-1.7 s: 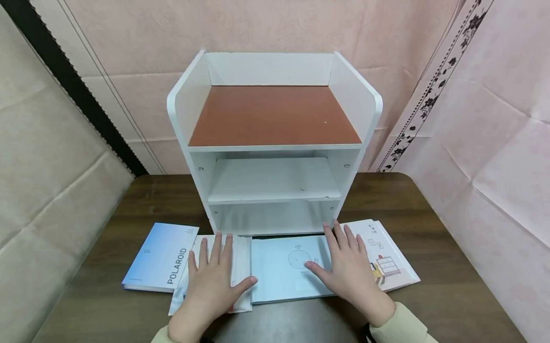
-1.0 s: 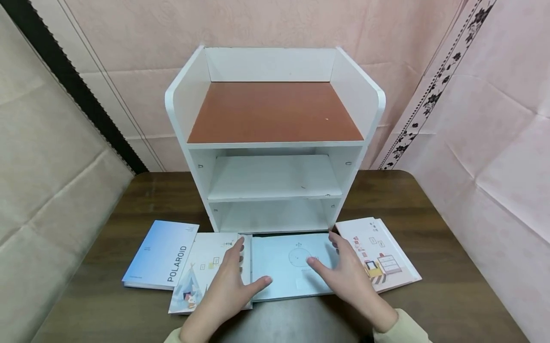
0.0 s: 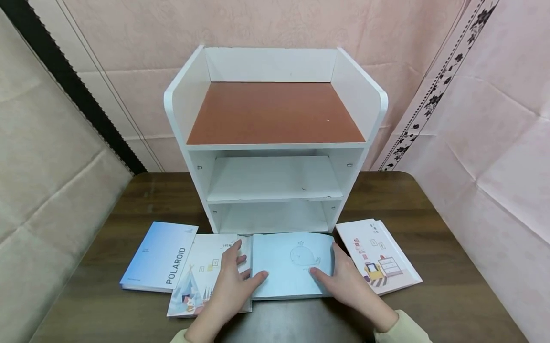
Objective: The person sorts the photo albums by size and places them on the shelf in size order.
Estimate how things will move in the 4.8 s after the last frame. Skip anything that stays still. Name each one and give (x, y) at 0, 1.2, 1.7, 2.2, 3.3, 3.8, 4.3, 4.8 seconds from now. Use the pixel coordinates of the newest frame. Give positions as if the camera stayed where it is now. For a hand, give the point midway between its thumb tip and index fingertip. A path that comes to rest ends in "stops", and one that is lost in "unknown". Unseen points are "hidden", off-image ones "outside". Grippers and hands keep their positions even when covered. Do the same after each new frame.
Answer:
light blue whale photo albums: (292, 265) (287, 269) (281, 262) (282, 256) (285, 223) (286, 179) (286, 166) (284, 164)
left hand: (252, 255) (253, 258) (243, 252) (240, 247) (230, 236) (221, 196) (224, 191) (222, 188)
right hand: (321, 253) (322, 250) (319, 257) (321, 250) (332, 223) (341, 187) (339, 171) (336, 174)

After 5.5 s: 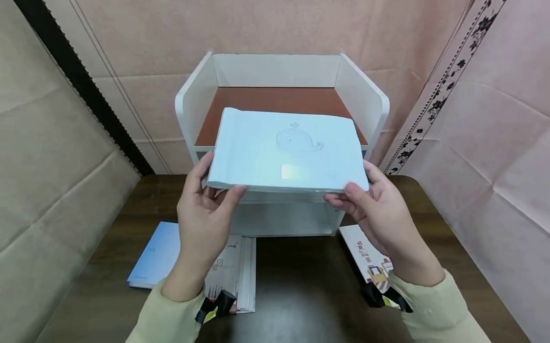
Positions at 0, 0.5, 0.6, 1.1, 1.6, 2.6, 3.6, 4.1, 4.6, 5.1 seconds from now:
light blue whale photo albums: (289, 151) (286, 134) (285, 132) (282, 123) stops
left hand: (227, 171) (227, 149) (228, 146) (230, 134) (228, 143) (236, 237) (212, 259) (210, 263) (205, 259) (205, 257)
right hand: (344, 172) (335, 154) (332, 152) (328, 139) (324, 147) (302, 229) (271, 253) (261, 257) (256, 252) (253, 254)

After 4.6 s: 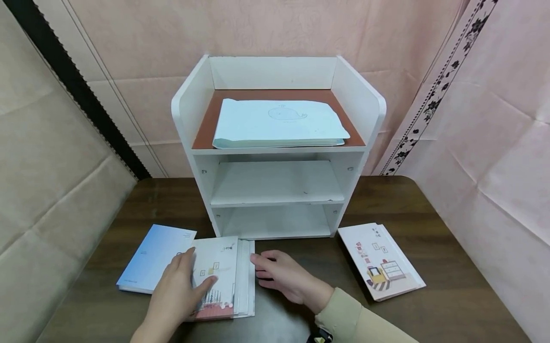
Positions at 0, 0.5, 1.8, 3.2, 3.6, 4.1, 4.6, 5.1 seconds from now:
white photo albums with tent cover: (218, 276) (217, 277) (252, 290) (281, 246) (280, 241) (265, 228) (261, 222) (258, 215)
left hand: (203, 263) (203, 261) (231, 265) (260, 267) (258, 259) (243, 246) (236, 239) (235, 236)
right hand: (255, 256) (252, 257) (275, 271) (304, 227) (307, 222) (290, 237) (282, 245) (280, 242)

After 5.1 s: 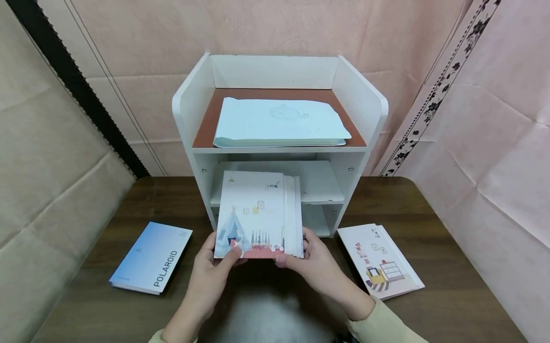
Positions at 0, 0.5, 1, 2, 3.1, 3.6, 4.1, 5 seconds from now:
white photo albums with tent cover: (259, 214) (252, 202) (248, 191) (246, 181) stops
left hand: (234, 236) (232, 227) (229, 215) (232, 205) (253, 229) (270, 244) (302, 258) (356, 289)
right hand: (280, 242) (273, 227) (268, 218) (266, 206) (313, 230) (341, 237) (370, 240) (385, 264)

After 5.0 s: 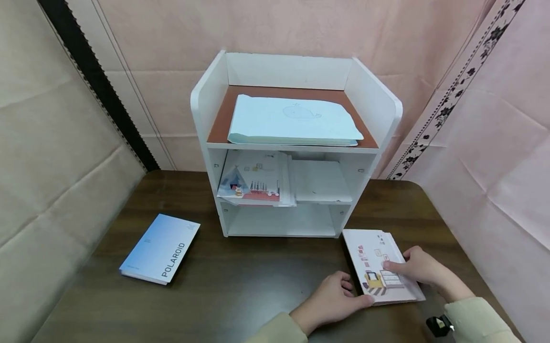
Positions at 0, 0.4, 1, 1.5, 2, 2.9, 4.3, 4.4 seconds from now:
white photo albums with armchair cover: (380, 266) (379, 266) (378, 265) (380, 265) (383, 265) (386, 277) (344, 246) (342, 245)
left hand: (360, 290) (366, 290) (360, 281) (358, 273) (361, 278) (358, 285) (329, 270) (327, 268)
right hand: (390, 267) (392, 269) (391, 272) (390, 271) (394, 267) (398, 264) (359, 235) (358, 233)

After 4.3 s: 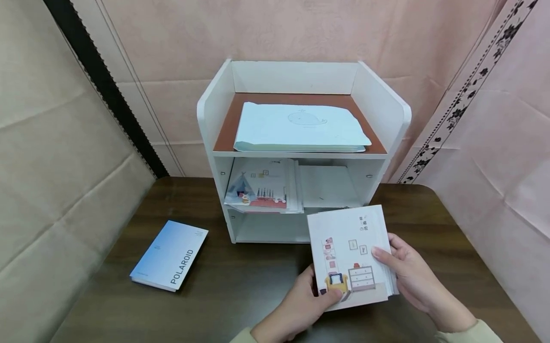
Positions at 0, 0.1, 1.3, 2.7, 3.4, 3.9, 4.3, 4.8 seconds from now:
white photo albums with armchair cover: (352, 256) (351, 254) (330, 235) (327, 212) (324, 209) (328, 202) (327, 198) (324, 186)
left hand: (338, 279) (336, 276) (318, 255) (312, 236) (308, 234) (313, 226) (311, 218) (311, 205)
right hand: (369, 242) (368, 240) (353, 234) (347, 242) (344, 240) (348, 232) (349, 225) (342, 214)

